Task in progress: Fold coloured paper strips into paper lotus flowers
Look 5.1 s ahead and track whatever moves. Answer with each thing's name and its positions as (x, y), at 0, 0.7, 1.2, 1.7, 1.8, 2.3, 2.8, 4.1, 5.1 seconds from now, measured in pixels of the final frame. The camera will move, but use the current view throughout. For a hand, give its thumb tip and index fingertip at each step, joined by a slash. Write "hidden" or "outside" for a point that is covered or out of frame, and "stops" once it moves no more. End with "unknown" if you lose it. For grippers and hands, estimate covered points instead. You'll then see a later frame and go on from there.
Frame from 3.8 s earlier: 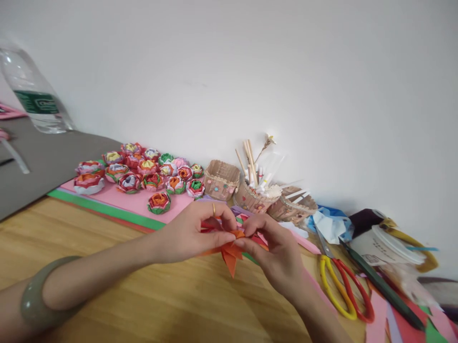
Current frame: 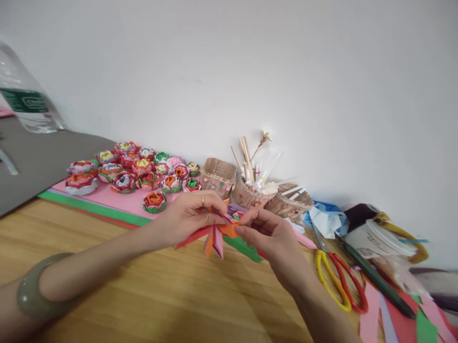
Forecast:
orange and pink folded paper lotus: (222, 227) (220, 219) (211, 210) (218, 223) (222, 226) (226, 227) (231, 222) (228, 229) (226, 247)
left hand: (224, 217)/(227, 223) (219, 201)/(215, 202) (209, 193)/(211, 192) (214, 218)/(208, 217) (217, 218)/(208, 222) (231, 223)/(228, 219) (227, 224)/(232, 227) (221, 227)/(239, 228) (232, 239)/(223, 237)

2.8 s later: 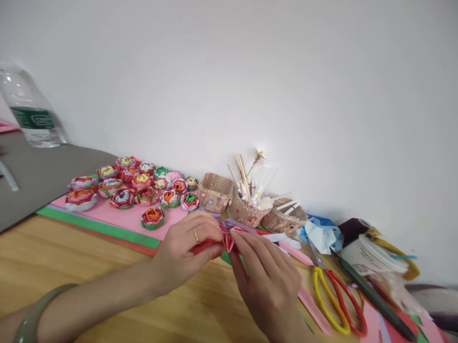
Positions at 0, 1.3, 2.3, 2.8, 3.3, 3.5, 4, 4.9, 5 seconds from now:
orange and pink folded paper lotus: (227, 241) (224, 248) (222, 266) (219, 262) (217, 265) (214, 260) (219, 260) (217, 258) (219, 256)
left hand: (222, 243)/(228, 247) (217, 246)/(234, 247) (228, 258)/(218, 256) (226, 247)/(217, 246) (224, 250)/(220, 247) (218, 243)/(219, 243) (221, 250)/(219, 249) (215, 246)/(216, 247) (215, 244)/(216, 245)
right hand: (235, 246)/(230, 236) (232, 248)/(225, 243) (227, 262)/(237, 263) (226, 245)/(228, 248) (224, 250)/(224, 252) (226, 247)/(222, 249) (226, 247)/(226, 246) (230, 248)/(223, 253) (231, 245)/(227, 251)

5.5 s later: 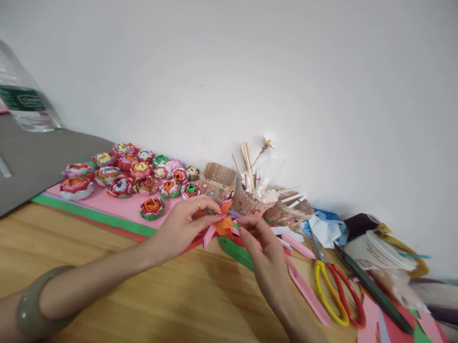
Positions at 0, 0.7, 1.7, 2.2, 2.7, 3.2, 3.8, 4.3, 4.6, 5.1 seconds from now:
orange and pink folded paper lotus: (223, 225) (220, 228) (222, 228) (228, 242) (229, 241) (224, 259) (219, 261) (220, 252) stops
left hand: (221, 216)/(222, 221) (215, 214)/(216, 223) (219, 207)/(213, 211) (229, 235)/(228, 227) (229, 238)/(229, 238) (231, 256)/(222, 252) (228, 249)/(224, 244) (222, 238)/(228, 238) (224, 239)/(222, 239) (215, 242)/(215, 243)
right hand: (239, 228)/(234, 228) (224, 231)/(229, 247) (249, 219)/(249, 232) (233, 236)/(229, 230) (237, 241)/(233, 236) (233, 256)/(237, 261) (231, 249)/(234, 252) (235, 241)/(229, 248) (232, 245)/(227, 247) (231, 244)/(228, 250)

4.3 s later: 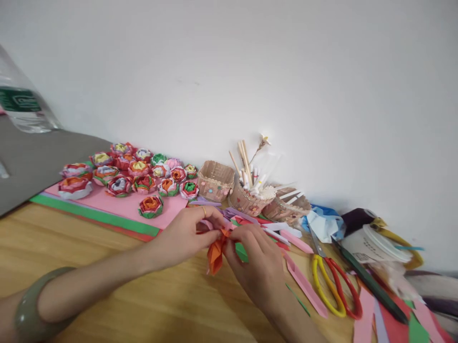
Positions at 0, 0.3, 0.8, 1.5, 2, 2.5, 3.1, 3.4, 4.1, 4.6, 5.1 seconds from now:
orange and pink folded paper lotus: (218, 248) (217, 249) (217, 249) (220, 227) (221, 236) (220, 230) (219, 228) (223, 226) (232, 249) (232, 242) (232, 239)
left hand: (220, 234)/(226, 233) (222, 235)/(220, 235) (213, 238)/(214, 239) (217, 214)/(221, 216) (224, 223)/(229, 225) (216, 215)/(223, 224) (215, 211)/(218, 219) (217, 208)/(217, 215) (223, 227)/(222, 232) (229, 237)/(226, 233) (229, 236)/(229, 232)
right hand: (233, 237)/(227, 244) (230, 241)/(225, 242) (229, 239)/(226, 245) (245, 228)/(244, 222) (225, 233)/(230, 246) (224, 235)/(234, 250) (224, 233)/(233, 249) (231, 234)/(239, 248) (234, 232)/(233, 230) (235, 232)/(235, 230) (236, 234)/(237, 232)

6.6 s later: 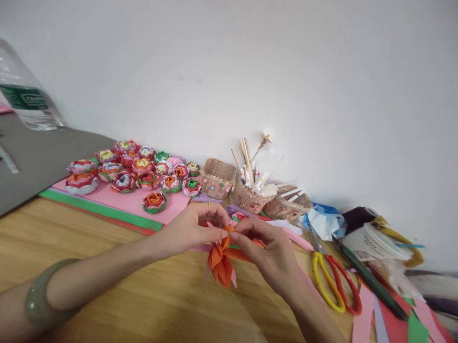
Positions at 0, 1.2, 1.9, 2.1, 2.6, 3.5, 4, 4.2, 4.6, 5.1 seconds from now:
orange and pink folded paper lotus: (223, 253) (224, 249) (227, 249) (227, 247) (231, 226) (233, 221) (232, 238) (231, 242) (230, 241) (230, 238)
left hand: (228, 235)/(226, 229) (228, 231)/(225, 230) (223, 221)/(226, 227) (227, 221)/(235, 223) (224, 222)/(230, 227) (217, 210)/(223, 215) (218, 226)/(215, 228) (219, 230)/(222, 227) (232, 234)/(227, 232) (229, 234)/(232, 233)
right hand: (231, 232)/(230, 242) (236, 233)/(229, 237) (238, 238)/(234, 245) (236, 238)/(231, 240) (234, 229)/(232, 244) (259, 213)/(262, 235) (243, 226)/(241, 224) (241, 232)/(238, 230) (240, 236)/(234, 233) (238, 240)/(233, 238)

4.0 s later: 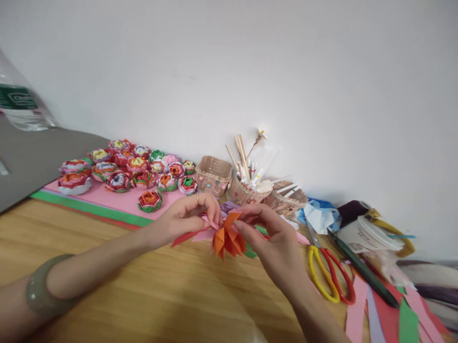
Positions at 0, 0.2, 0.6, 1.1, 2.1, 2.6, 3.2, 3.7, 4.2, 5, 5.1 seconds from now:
orange and pink folded paper lotus: (226, 233) (225, 237) (224, 236) (223, 233) (222, 234) (225, 243) (220, 248) (218, 241) (218, 242) (221, 217) (221, 218)
left hand: (212, 222)/(209, 224) (213, 226)/(216, 223) (226, 229)/(221, 228) (222, 229)/(225, 228) (219, 231)/(219, 236) (225, 237)/(218, 238) (223, 231)/(221, 227) (220, 225)/(220, 224) (220, 230)/(218, 231) (221, 209)/(218, 211) (220, 210)/(218, 213)
right hand: (237, 221)/(236, 219) (235, 227)/(232, 225) (233, 231)/(227, 228) (232, 235)/(225, 232) (232, 238)/(227, 239) (235, 238)/(230, 250) (228, 231)/(227, 236) (228, 229)/(224, 231) (231, 233)/(228, 244) (240, 218)/(233, 218) (233, 218)/(229, 226)

